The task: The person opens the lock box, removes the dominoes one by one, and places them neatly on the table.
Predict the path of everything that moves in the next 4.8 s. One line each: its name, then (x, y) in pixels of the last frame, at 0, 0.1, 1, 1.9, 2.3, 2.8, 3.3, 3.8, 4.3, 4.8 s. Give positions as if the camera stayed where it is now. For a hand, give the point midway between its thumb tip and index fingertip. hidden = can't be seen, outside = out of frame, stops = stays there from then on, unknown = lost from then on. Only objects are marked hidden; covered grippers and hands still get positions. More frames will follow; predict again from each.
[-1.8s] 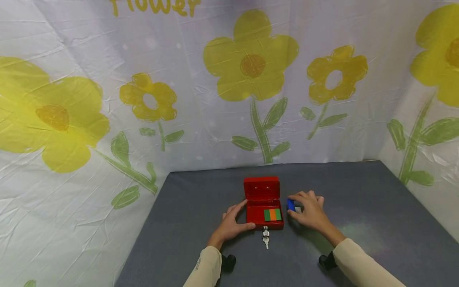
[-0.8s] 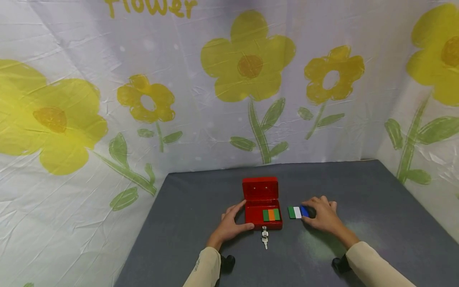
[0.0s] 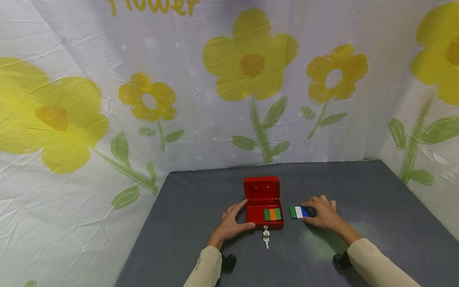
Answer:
right hand: (297, 212) (297, 212) (294, 209) (277, 207) (269, 209) (263, 212) stops

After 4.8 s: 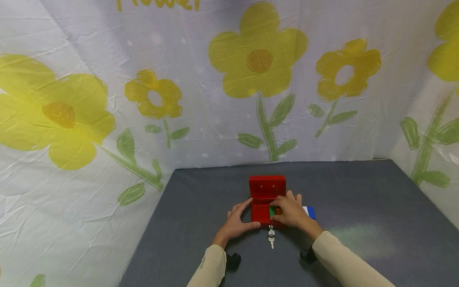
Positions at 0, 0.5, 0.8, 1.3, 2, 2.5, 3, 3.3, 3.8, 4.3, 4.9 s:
dark green domino: (273, 212) (274, 211) (275, 210) (276, 210) (281, 208) (284, 205) (289, 205) (293, 205) (303, 206) (307, 206) (316, 210)
right hand: (266, 212) (268, 211) (268, 211) (269, 210) (274, 207) (277, 205) (282, 205) (286, 204) (295, 205) (300, 205) (308, 207)

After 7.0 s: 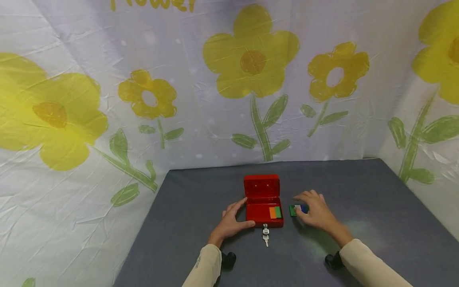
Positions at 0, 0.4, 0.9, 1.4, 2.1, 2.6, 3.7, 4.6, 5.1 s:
right hand: (289, 204) (277, 207) (270, 208) (267, 210) (267, 213) (266, 212) (265, 210) (267, 207) (268, 206)

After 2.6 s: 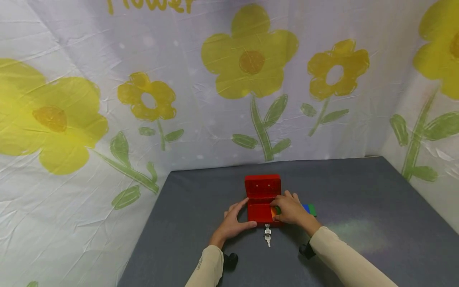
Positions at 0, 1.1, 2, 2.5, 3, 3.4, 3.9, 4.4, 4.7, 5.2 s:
orange domino: (273, 212) (273, 211) (275, 209) (276, 208) (278, 207) (279, 207) (282, 204) (286, 204) (289, 205) (293, 206)
right hand: (268, 212) (267, 210) (268, 207) (269, 207) (270, 207) (272, 206) (275, 204) (279, 204) (281, 205) (286, 205)

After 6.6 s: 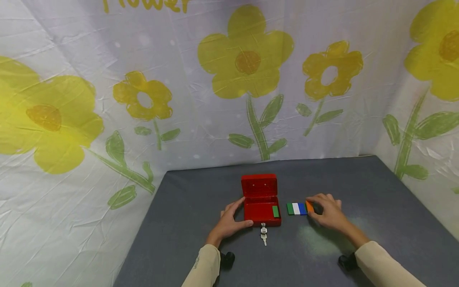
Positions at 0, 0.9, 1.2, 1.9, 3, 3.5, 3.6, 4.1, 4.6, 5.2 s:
right hand: (302, 205) (307, 207) (306, 207) (306, 207) (297, 204) (285, 204) (282, 204) (270, 207) (268, 210) (269, 212)

